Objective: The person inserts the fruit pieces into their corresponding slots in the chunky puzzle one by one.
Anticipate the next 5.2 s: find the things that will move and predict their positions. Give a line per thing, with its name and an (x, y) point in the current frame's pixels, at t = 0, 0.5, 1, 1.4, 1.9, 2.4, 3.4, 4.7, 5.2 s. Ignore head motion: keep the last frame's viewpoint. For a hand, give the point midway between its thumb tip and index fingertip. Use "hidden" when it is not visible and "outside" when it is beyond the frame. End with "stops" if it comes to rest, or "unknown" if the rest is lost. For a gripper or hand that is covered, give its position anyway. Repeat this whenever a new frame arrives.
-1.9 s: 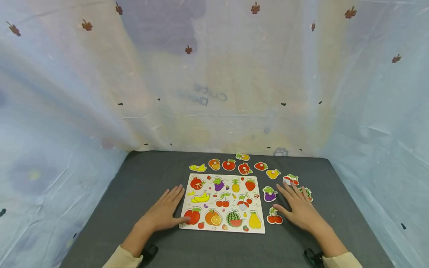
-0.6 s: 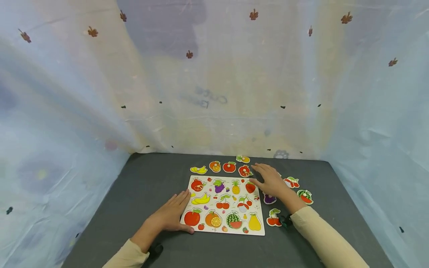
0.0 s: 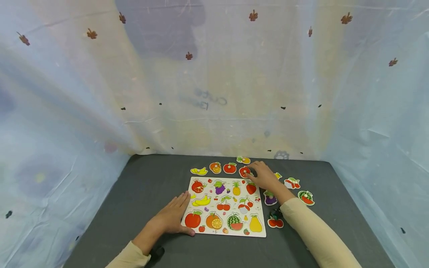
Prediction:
red pomegranate puzzle piece: (245, 172) (245, 172) (245, 172) (245, 172) (244, 170) (234, 171) (215, 178) (199, 186) (197, 187)
right hand: (244, 172) (242, 172) (242, 173) (242, 173) (242, 171) (231, 173) (211, 179) (196, 186) (194, 186)

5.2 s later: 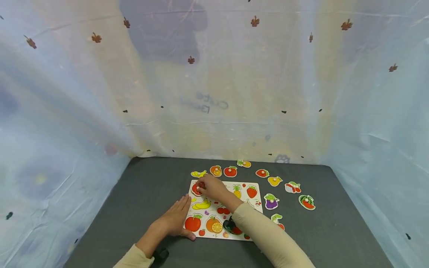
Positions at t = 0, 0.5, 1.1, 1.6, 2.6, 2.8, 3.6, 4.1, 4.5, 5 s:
right hand: (194, 189) (194, 190) (195, 191) (201, 190) (226, 188) (233, 187) (260, 190) (268, 197) (269, 203) (269, 204)

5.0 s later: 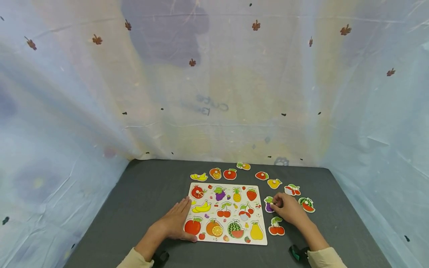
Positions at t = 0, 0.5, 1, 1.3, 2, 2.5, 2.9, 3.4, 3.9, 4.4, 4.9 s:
purple grape puzzle piece: (271, 204) (271, 204) (269, 201) (262, 199) (246, 196) (236, 196) (230, 197) (225, 195) (221, 194) stops
right hand: (270, 207) (270, 207) (268, 204) (261, 201) (244, 199) (235, 198) (229, 198) (223, 196) (220, 194) stops

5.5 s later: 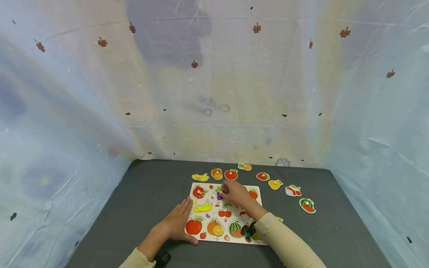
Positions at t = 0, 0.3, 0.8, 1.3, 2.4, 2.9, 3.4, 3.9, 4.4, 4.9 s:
right hand: (218, 195) (218, 195) (219, 194) (229, 183) (242, 169) (241, 168) (243, 169) (243, 171) stops

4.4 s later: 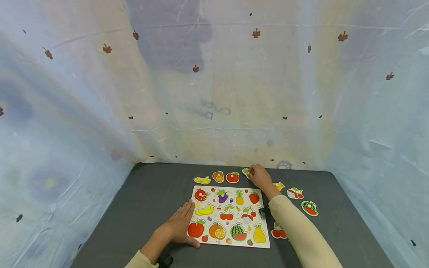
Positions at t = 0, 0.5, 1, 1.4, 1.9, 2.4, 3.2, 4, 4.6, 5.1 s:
yellow pineapple puzzle piece: (247, 173) (247, 174) (245, 177) (242, 182) (241, 188) (240, 196) stops
right hand: (246, 175) (244, 176) (242, 179) (239, 185) (238, 191) (238, 197) stops

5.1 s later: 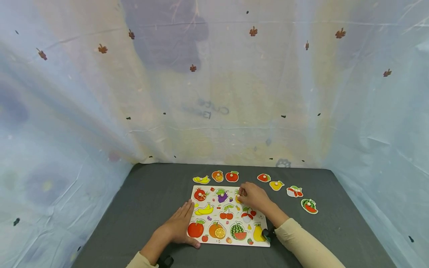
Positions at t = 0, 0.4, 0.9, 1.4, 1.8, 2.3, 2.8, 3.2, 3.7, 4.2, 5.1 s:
right hand: (236, 199) (239, 195) (245, 188) (253, 182) (258, 179) (262, 177) (262, 178) (263, 178) (263, 179) (261, 179) (257, 185)

